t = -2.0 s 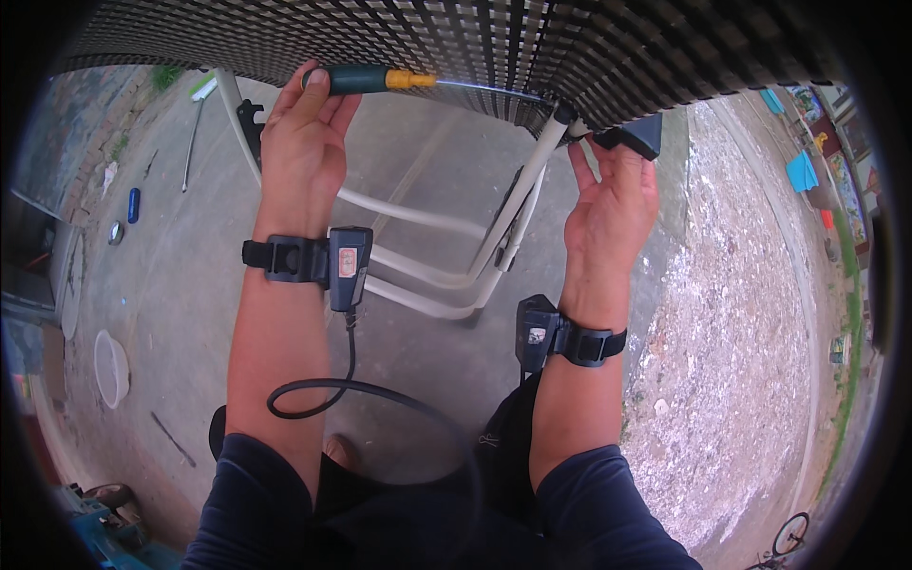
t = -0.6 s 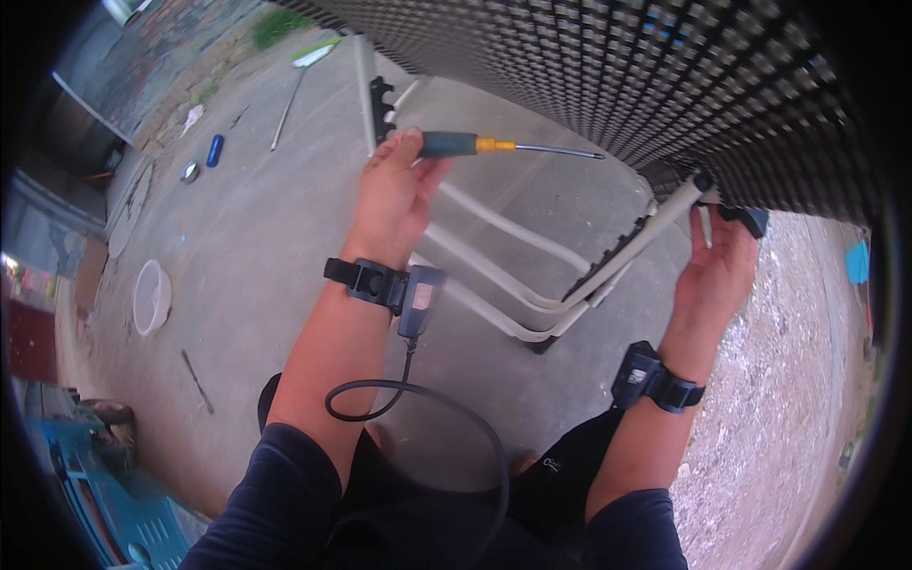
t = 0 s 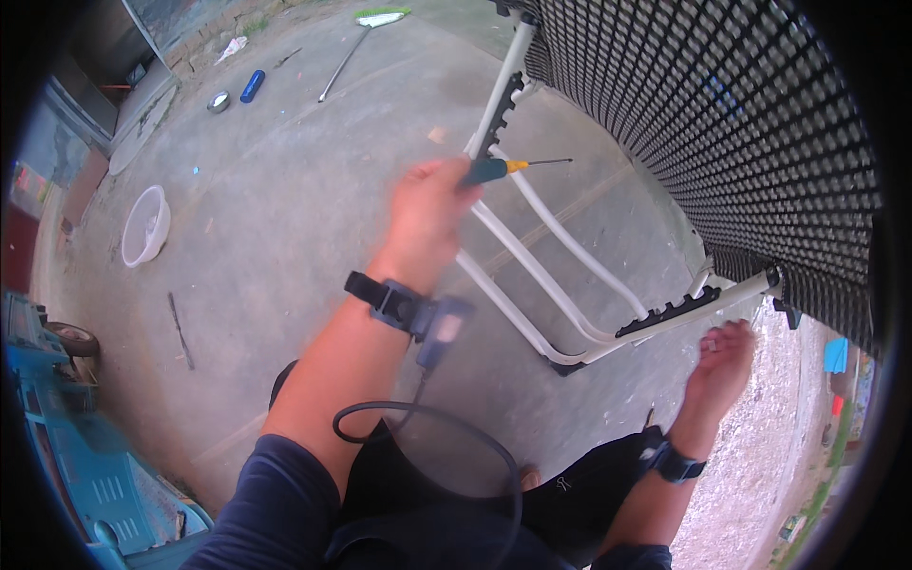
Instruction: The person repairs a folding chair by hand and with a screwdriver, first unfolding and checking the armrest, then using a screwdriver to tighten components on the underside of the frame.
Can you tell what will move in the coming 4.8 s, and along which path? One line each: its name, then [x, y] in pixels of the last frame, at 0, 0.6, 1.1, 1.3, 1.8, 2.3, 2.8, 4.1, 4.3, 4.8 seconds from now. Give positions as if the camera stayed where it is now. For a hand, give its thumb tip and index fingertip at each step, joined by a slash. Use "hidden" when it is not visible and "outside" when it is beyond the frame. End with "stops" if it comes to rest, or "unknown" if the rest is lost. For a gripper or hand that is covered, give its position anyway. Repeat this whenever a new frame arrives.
green and yellow screwdriver: [510, 167] [524, 146] [619, 168] [598, 153] [634, 110] [619, 105] [618, 102] [628, 102] [626, 101] [629, 94]
left hand: [462, 161]/[467, 165] [518, 213]/[499, 193] [473, 127]/[463, 115] [497, 64]/[481, 54] [520, 31]/[516, 23] [521, 20]/[525, 16] [509, 19]/[509, 20] [499, 11]/[516, 7] stops
right hand: [741, 325]/[733, 314] [533, 168]/[521, 172] [630, 197]/[631, 191] [615, 184]/[617, 166] [648, 150]/[656, 119] [636, 141]/[642, 111] [637, 136]/[640, 108] [647, 136]/[657, 116] [645, 134]/[654, 114] [652, 129]/[667, 115]

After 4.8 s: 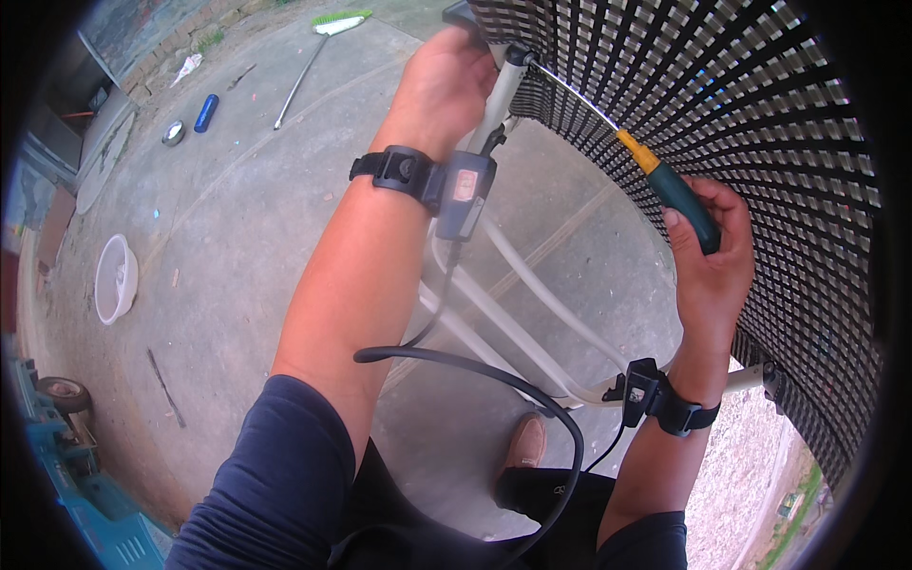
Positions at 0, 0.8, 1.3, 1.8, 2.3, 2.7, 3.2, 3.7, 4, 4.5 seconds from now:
green and yellow screwdriver: [646, 160] [643, 162] [638, 167] [637, 168] [634, 168] [628, 173] [628, 178] [710, 449] [755, 528] [652, 506]
left hand: [467, 32]/[494, 25] [468, 31]/[486, 22] [468, 31]/[482, 23] [467, 33]/[486, 22] [465, 33]/[483, 21] [464, 32]/[483, 21] [455, 29]/[479, 22] [455, 34]/[478, 34] [488, 76]/[480, 76] [467, 84]/[469, 87]
right hand: [670, 212]/[689, 191] [686, 200]/[683, 194] [667, 216]/[668, 203] [690, 198]/[664, 206] [667, 210]/[662, 207] [686, 201]/[648, 213] [685, 215]/[651, 229] [748, 475]/[746, 453] [760, 554]/[762, 538] [630, 523]/[633, 520]

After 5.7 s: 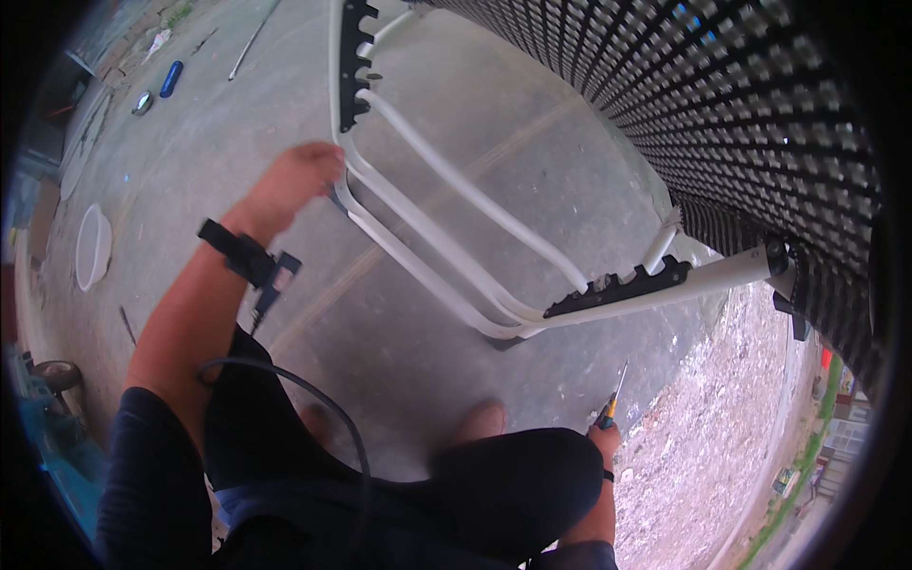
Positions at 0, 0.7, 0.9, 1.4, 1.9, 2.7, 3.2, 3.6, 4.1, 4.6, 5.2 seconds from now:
green and yellow screwdriver: [611, 409] [553, 314] [413, 256] [439, 142] [485, 198] [541, 257] [541, 255] [520, 103] outside outside outside
rusty pliers: hidden [495, 321] [403, 249] [285, 180] [304, 131] outside outside outside outside outside outside
left hand: [343, 164]/[347, 157] [442, 367]/[471, 356] [378, 273]/[414, 283] [262, 182]/[274, 167] [278, 150]/[293, 144] [329, 7]/[336, 9] [344, 1]/[353, 1] [338, 2]/outside [327, 2]/[341, 0] [325, 8]/outside [316, 4]/outside
right hand: [595, 427]/[602, 426] [495, 376]/[508, 361] [375, 312]/[386, 299] [385, 210]/[413, 195] [439, 243]/[459, 226] [491, 300]/[507, 277] [490, 293]/[508, 270] [516, 142]/[533, 129] [548, 17]/outside [544, 13]/outside outside

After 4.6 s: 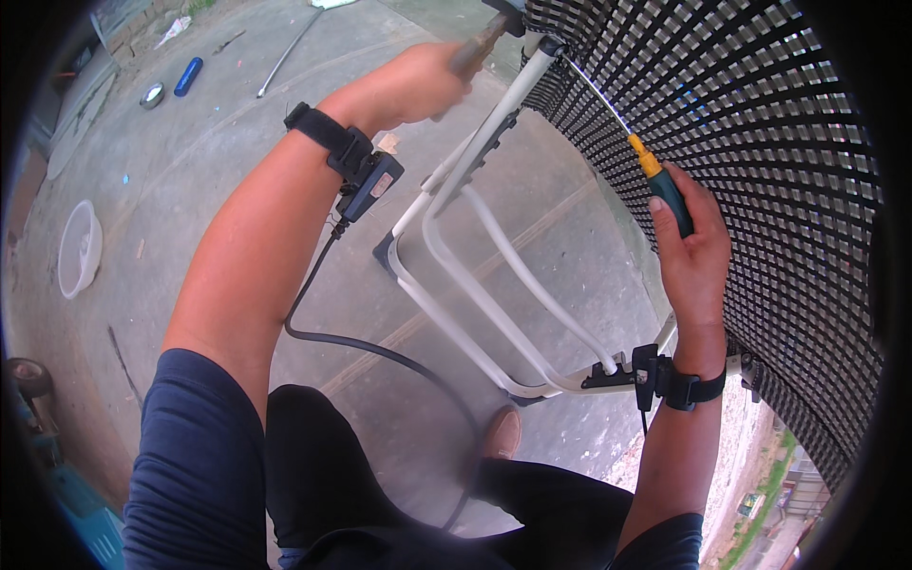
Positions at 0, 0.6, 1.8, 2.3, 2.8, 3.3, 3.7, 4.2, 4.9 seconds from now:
green and yellow screwdriver: [648, 164] [656, 159] [657, 159] [654, 162] [658, 159] [652, 161] [646, 173] [485, 289] outside
rusty pliers: [470, 56] [464, 54] [470, 55] [468, 55] [468, 55] [467, 54] [415, 88] [401, 295] [223, 558]
left hand: [451, 90]/[471, 83] [446, 83]/[465, 80] [449, 83]/[466, 82] [449, 86]/[463, 83] [449, 84]/[463, 81] [445, 86]/[458, 84] [412, 122]/[420, 118] [426, 299]/[433, 311] outside
right hand: [660, 202]/[673, 174] [690, 179]/[674, 176] [685, 173]/[670, 196] [683, 180]/[667, 194] [670, 182]/[678, 170] [682, 169]/[665, 187] [674, 183]/[658, 188] [520, 314]/[510, 300] unknown

